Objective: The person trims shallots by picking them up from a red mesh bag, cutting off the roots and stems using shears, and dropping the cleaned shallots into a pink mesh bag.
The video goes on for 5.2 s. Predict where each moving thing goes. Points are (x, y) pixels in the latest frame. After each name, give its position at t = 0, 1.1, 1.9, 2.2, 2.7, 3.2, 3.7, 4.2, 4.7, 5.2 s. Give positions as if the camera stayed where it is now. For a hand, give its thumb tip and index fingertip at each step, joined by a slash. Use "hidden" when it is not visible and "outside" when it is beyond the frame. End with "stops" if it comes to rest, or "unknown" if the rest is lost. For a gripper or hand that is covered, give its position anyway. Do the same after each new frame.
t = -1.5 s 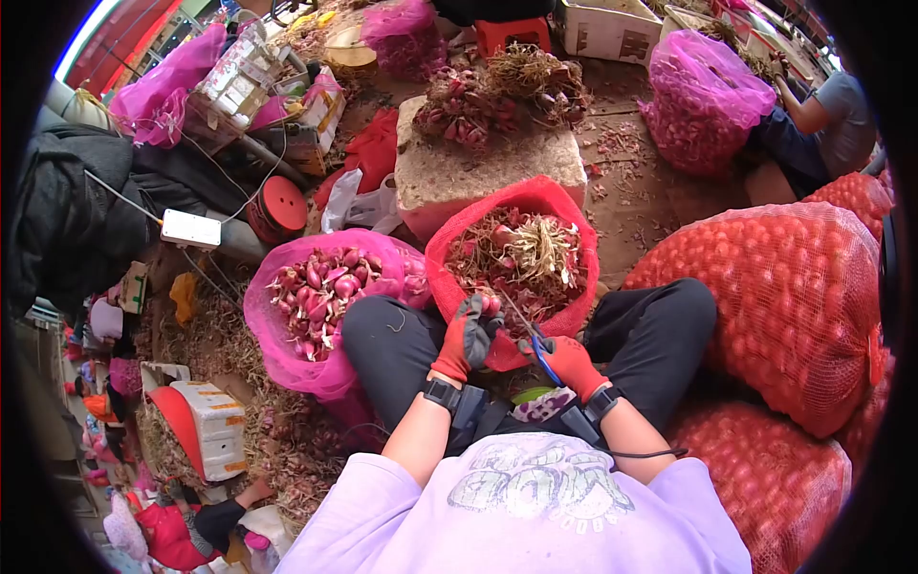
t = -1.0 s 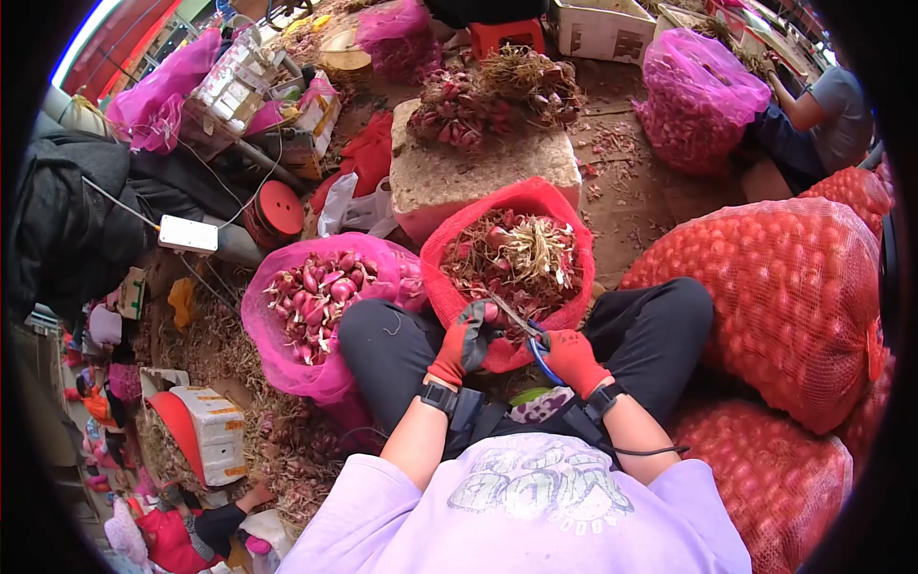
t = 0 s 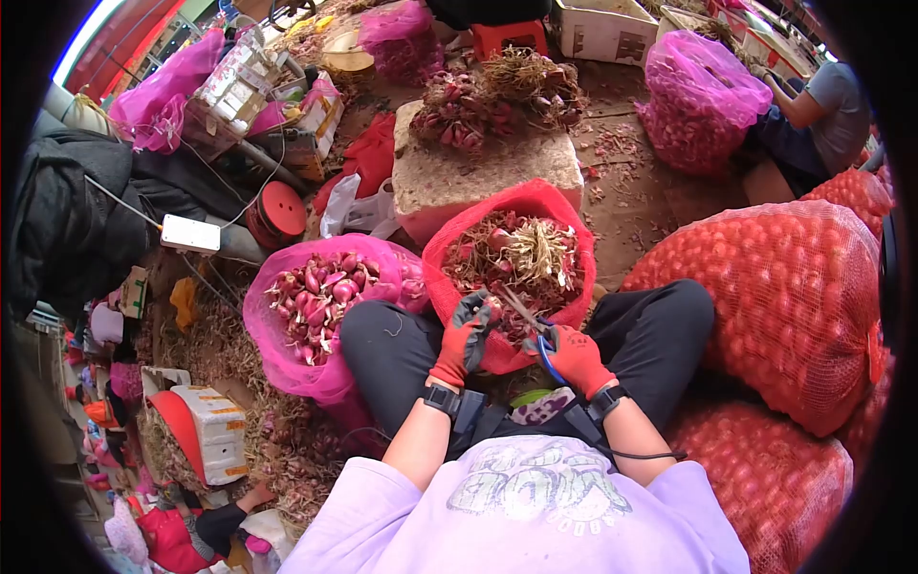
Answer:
blue-handled shears: (538, 330) (529, 333) (530, 312) (527, 314) (533, 329) (528, 312) (530, 306) (519, 318) (532, 308) (525, 308)
red shallot: (491, 307) (493, 309) (495, 314) (494, 314) (485, 310) (501, 323) (490, 323) stops
left hand: (484, 309)/(484, 293) (496, 317)/(495, 297) (494, 320)/(499, 308) (480, 309)/(494, 303) (470, 310)/(480, 296) (497, 323)/(506, 313) (497, 326)/(501, 308) (488, 317)/(494, 307) (497, 332)/(502, 317) (495, 325)/(500, 317)
right hand: (532, 345)/(551, 338) (528, 345)/(544, 347) (515, 319)/(514, 307) (522, 332)/(524, 330) (528, 347)/(539, 344) (514, 318)/(508, 318) (511, 328)/(514, 322) (508, 330)/(514, 328) (515, 329)/(511, 332) (514, 326)/(510, 328)

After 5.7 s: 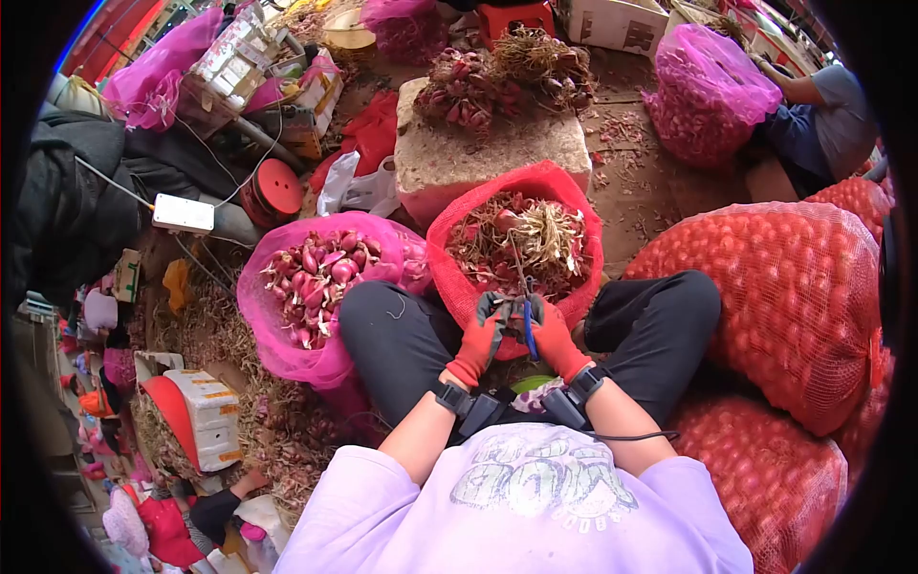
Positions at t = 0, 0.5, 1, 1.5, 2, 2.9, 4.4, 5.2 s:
blue-handled shears: (525, 301) (550, 280) (555, 329) (548, 330) (528, 328) (549, 216) (531, 286) (535, 287)
red shallot: (506, 309) (477, 297) (487, 302) (485, 301) (486, 306) hidden hidden hidden
red shallot with pale stem: hidden hidden hidden hidden hidden hidden (488, 267) (514, 284)
left hand: (503, 307)/(506, 303) (457, 287)/(471, 281) (478, 292)/(487, 293) (469, 291)/(479, 290) (473, 294)/(482, 296) (464, 235)/(459, 214) (500, 276)/(484, 263) (502, 283)/(514, 285)
right hand: (514, 314)/(521, 306) (530, 293)/(528, 298) (552, 349)/(572, 342) (543, 351)/(559, 345) (527, 345)/(550, 335) (550, 237)/(559, 213) (526, 278)/(519, 289) (528, 299)/(528, 295)

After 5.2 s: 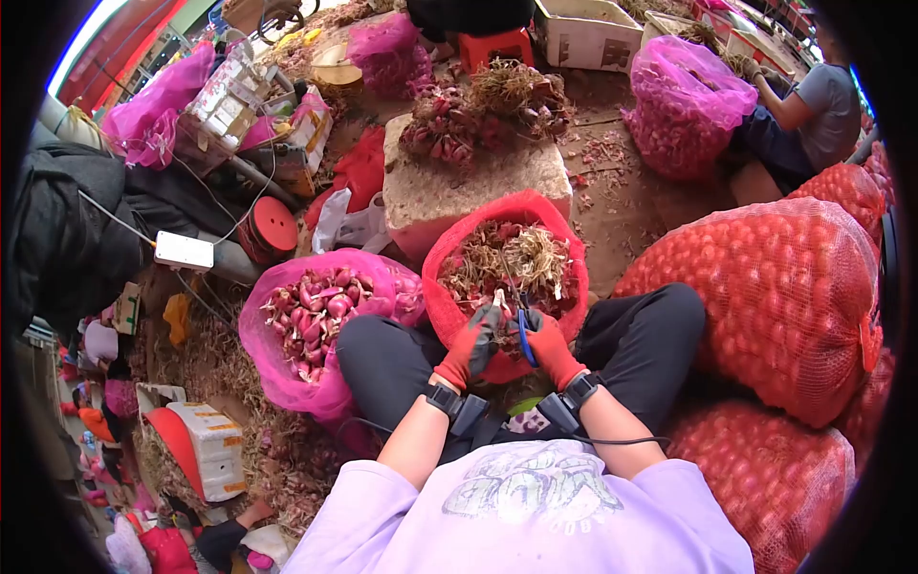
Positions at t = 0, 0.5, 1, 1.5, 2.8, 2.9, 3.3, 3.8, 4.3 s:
blue-handled shears: (521, 313) (520, 310) (520, 325) (504, 335) (511, 335) (514, 339) (525, 335) (541, 312) (539, 304)
red shallot with pale stem: (501, 311) (500, 310) (465, 311) (469, 314) (480, 307) (479, 306) (479, 300) (499, 314) (494, 310)
left hand: (489, 311)/(501, 312) (490, 309)/(501, 310) (457, 299)/(465, 306) (452, 301)/(477, 311) (463, 301)/(481, 297) (463, 301)/(481, 298) (460, 297)/(477, 288) (477, 303)/(498, 288) (479, 305)/(497, 296)
right hand: (514, 325)/(514, 321) (511, 323)/(514, 311) (510, 348)/(534, 325) (498, 359)/(528, 338) (502, 348)/(524, 347) (504, 349)/(518, 351) (517, 349)/(524, 348) (524, 325)/(523, 324) (529, 317)/(534, 310)

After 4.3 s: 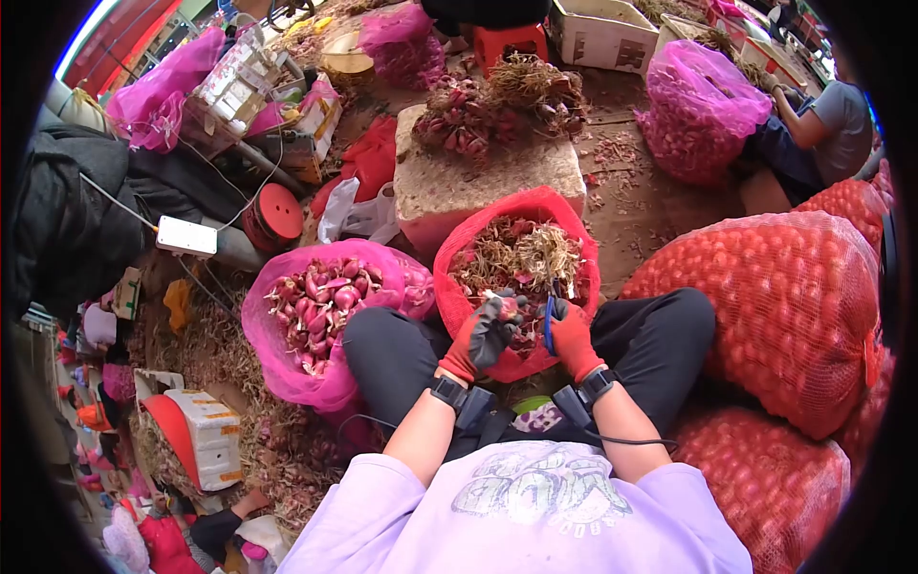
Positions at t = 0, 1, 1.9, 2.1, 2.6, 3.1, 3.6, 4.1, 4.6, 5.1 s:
blue-handled shears: (551, 303) (539, 331) (520, 303) (513, 309) (549, 294) (548, 300) (544, 305) (515, 309) (527, 321) (526, 334)
red shallot with pale stem: (506, 307) (491, 297) (509, 316) (509, 322) (517, 306) (519, 317) (504, 309) (496, 309) (475, 287) (478, 290)
left hand: (492, 302)/(510, 293) (482, 296)/(489, 284) (516, 337)/(516, 308) (518, 336)/(519, 314) (519, 323)/(519, 302) (515, 320)/(520, 307) (489, 301)/(508, 299) (487, 307)/(498, 308) (466, 296)/(472, 287) (470, 295)/(477, 288)
right hand: (540, 316)/(546, 309) (528, 352)/(545, 340) (520, 321)/(526, 306) (517, 326)/(530, 312) (536, 305)/(541, 295) (531, 308)/(538, 305) (527, 314)/(527, 304) (511, 326)/(523, 305) (516, 337)/(532, 323) (524, 348)/(537, 346)

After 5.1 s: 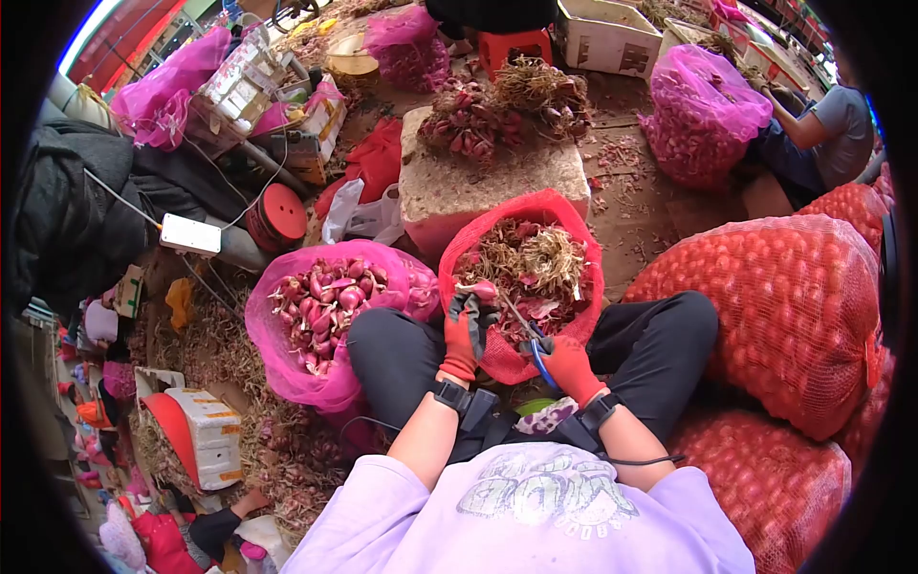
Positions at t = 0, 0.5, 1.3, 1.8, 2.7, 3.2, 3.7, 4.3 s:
blue-handled shears: (531, 336) (550, 292) (545, 307) (543, 312) (553, 347) (554, 347) stops
red shallot with pale stem: (483, 291) (518, 306) (518, 318) (520, 316) (509, 308) stops
left hand: (475, 297)/(482, 290) (503, 309)/(512, 302) (521, 319)/(530, 320) (525, 329)/(526, 315) (514, 323)/(506, 294) (515, 323)/(507, 299) (500, 309)/(507, 294) (496, 309)/(508, 293)
right hand: (528, 349)/(541, 348) (539, 302)/(530, 306) (531, 318)/(533, 310) (534, 324)/(531, 320) (551, 361)/(569, 365) (556, 360)/(569, 364) (558, 353)/(575, 362) (561, 356)/(576, 360)

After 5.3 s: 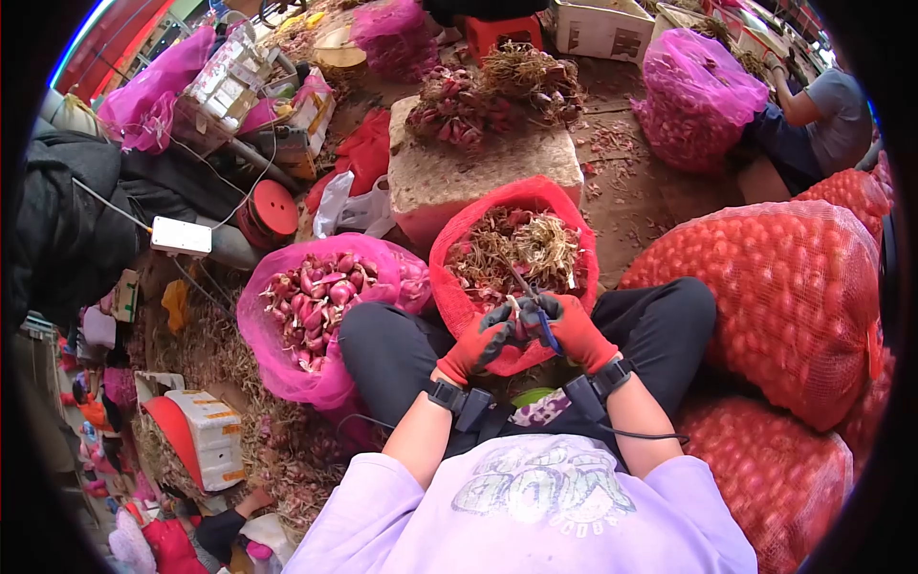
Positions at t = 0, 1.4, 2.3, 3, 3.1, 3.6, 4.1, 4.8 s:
blue-handled shears: (538, 306) (542, 302) (511, 315) (527, 337) (532, 337) (534, 306) stops
red shallot with pale stem: (516, 320) (525, 331) (512, 334) (486, 297) (489, 298) (518, 324) (516, 319) (509, 329)
left hand: (511, 322)/(525, 311) (514, 323)/(528, 319) (525, 338)/(537, 327) (466, 287)/(488, 276) (469, 287)/(494, 281) (512, 322)/(519, 318) (508, 316)/(513, 316) (505, 332)/(505, 331)
right hand: (524, 319)/(524, 319) (547, 319)/(550, 313) (528, 325)/(536, 310) (527, 355)/(544, 346) (531, 352)/(546, 343) (522, 319)/(522, 319) (520, 324)/(523, 312) (524, 325)/(519, 321)

